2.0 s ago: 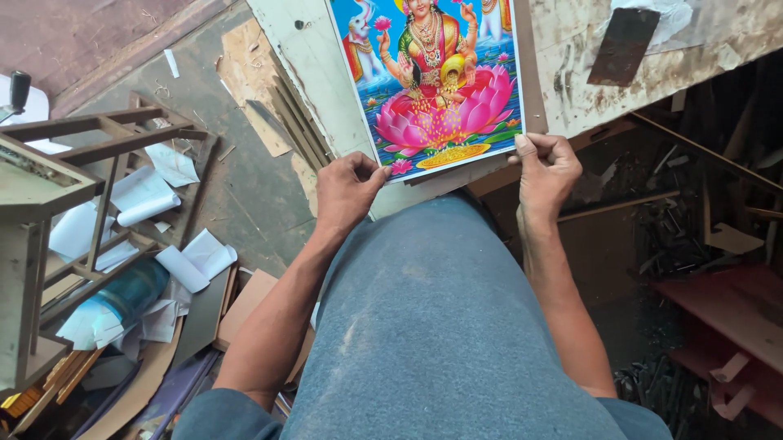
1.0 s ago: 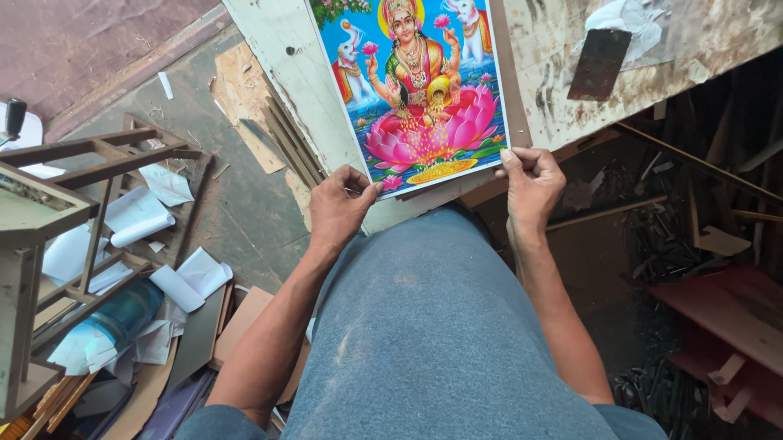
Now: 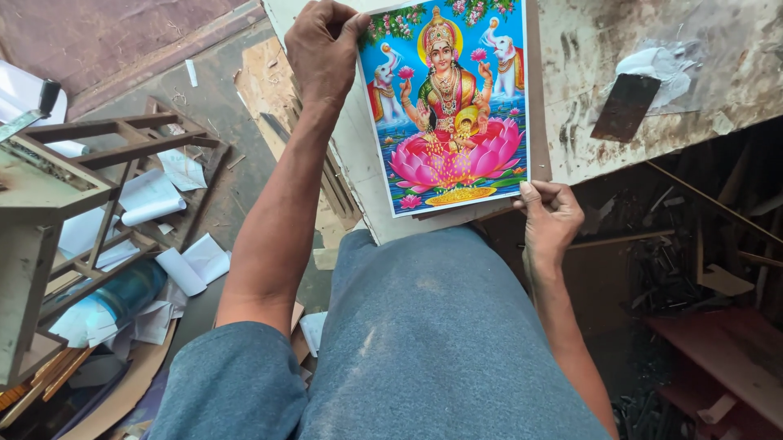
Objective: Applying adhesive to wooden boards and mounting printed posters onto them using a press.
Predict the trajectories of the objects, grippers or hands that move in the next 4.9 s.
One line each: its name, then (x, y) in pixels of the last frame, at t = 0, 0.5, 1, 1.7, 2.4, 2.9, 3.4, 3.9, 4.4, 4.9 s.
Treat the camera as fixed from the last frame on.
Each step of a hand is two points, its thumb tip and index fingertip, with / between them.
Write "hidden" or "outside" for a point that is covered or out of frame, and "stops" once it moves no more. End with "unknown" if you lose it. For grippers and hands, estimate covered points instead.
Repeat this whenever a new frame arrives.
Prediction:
Lakshmi poster on backing board: (448, 108) (443, 114) (436, 112) (431, 119) (431, 120) (431, 122) (425, 123) (444, 122) (443, 114) (455, 116)
left hand: (362, 15)/(352, 20) (389, 14)/(365, 13) (417, 15)/(405, 4) (470, 2)/outside (474, 4)/outside (508, 6)/outside unknown
right hand: (526, 184)/(531, 186) (525, 185)/(531, 186) (524, 187)/(529, 186) (526, 186)/(547, 178) (524, 193)/(544, 180) (523, 194)/(543, 183) (526, 191)/(543, 181) (551, 182)/(541, 184) outside outside

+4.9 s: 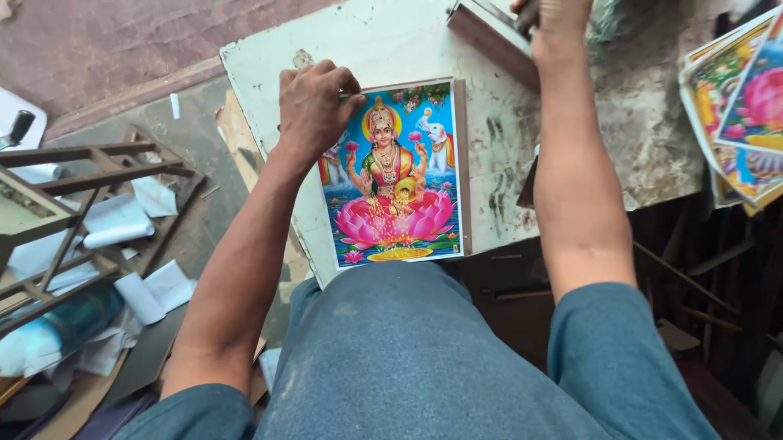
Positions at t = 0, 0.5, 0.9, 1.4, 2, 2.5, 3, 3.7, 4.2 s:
hand roller with wooden handle: (499, 31) (408, 264) (382, 214) (369, 85) (406, 304) (363, 256) (327, 152) (349, 311) (342, 95)
left hand: (367, 98)/(355, 91) (376, 96)/(363, 92) (364, 90)/(351, 89) (295, 228)/(273, 184) (353, 273)/(312, 224) (356, 264)/(317, 216) (359, 259)/(319, 209) (361, 283)/(306, 235) (362, 262)/(321, 207)
right hand: outside (411, 232)/(420, 242) (398, 176)/(405, 183) (370, 35)/(377, 56) (401, 273)/(407, 282) (380, 210)/(387, 219) (367, 99)/(377, 117) (362, 264)/(369, 269) (371, 128)/(376, 107)

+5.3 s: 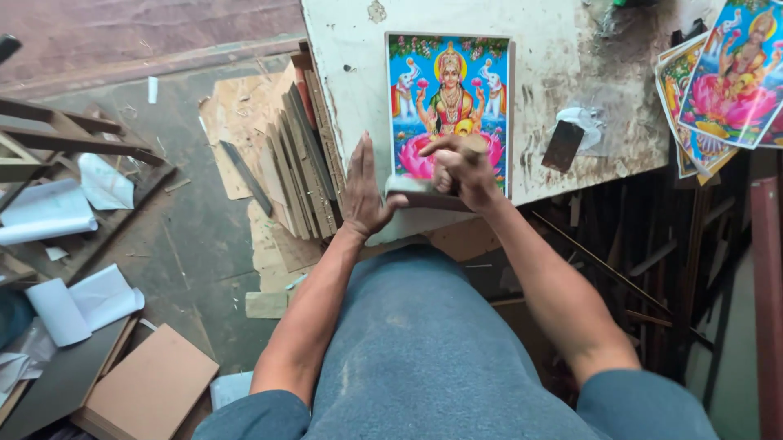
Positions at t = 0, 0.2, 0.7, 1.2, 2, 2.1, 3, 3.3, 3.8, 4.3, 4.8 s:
Lakshmi poster on backing board: (449, 116) (449, 116) (449, 116) (449, 116) (449, 116) (449, 116) (449, 116) (439, 73) (403, 93) (531, 370) (705, 397)
hand roller with wooden handle: (438, 192) (434, 127) (416, 5) outside (528, 103) (534, 93) hidden hidden outside hidden hidden
left hand: (407, 199)/(361, 137) (416, 201)/(360, 136) (414, 187)/(381, 132) (407, 183)/(375, 126) (402, 191)/(368, 135) (401, 190)/(369, 135) (396, 181)/(362, 123) (399, 153)/(365, 106) (355, 165)/(348, 158) outside outside
right hand: (443, 150)/(435, 147) (445, 88)/(445, 80) (393, 23)/(399, 32) outside (509, 77)/(514, 93) (517, 69)/(520, 84) unknown

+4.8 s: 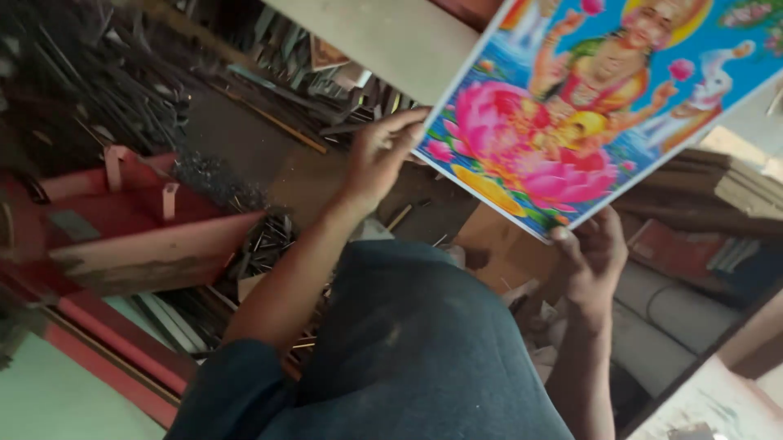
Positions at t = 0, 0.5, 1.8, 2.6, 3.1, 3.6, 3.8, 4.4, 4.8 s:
Lakshmi poster on backing board: (593, 92) (422, 92) (447, 24) outside outside outside outside outside outside
metal crank handle of the press: hidden hidden (618, 53) (628, 22) outside (592, 39) (600, 20) outside hidden
left hand: (422, 130)/(434, 114) (351, 136)/(356, 130) (396, 88)/(391, 21) (382, 39)/(370, 12) (353, 4)/outside unknown
right hand: (561, 227)/(583, 195) (454, 156)/(455, 147) (607, 45)/(605, 43) (591, 20)/(600, 8) outside (585, 34)/(590, 41) (612, 1)/(616, 24) outside (528, 45)/(559, 52)

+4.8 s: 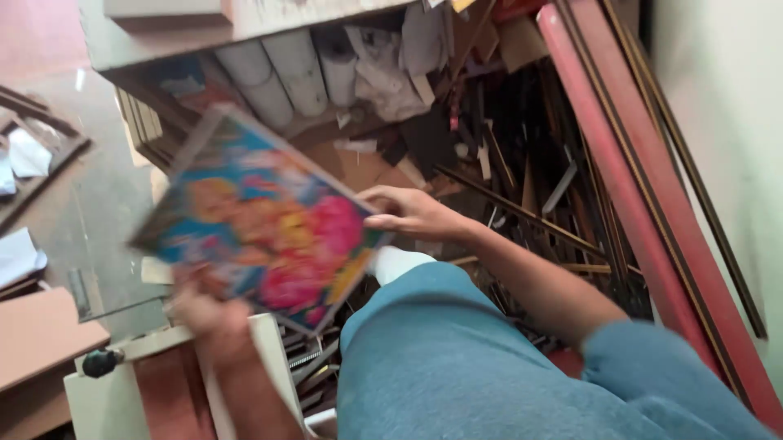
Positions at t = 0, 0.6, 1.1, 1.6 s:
Lakshmi poster on backing board: (263, 220) (526, 1) outside hidden
left hand: (185, 271)/(186, 259) (227, 305)/(235, 297) (258, 329)/(247, 329) (207, 270)/(195, 267)
right hand: (367, 225)/(352, 203) (587, 39)/(585, 16) (602, 12)/(595, 13) (469, 2)/outside

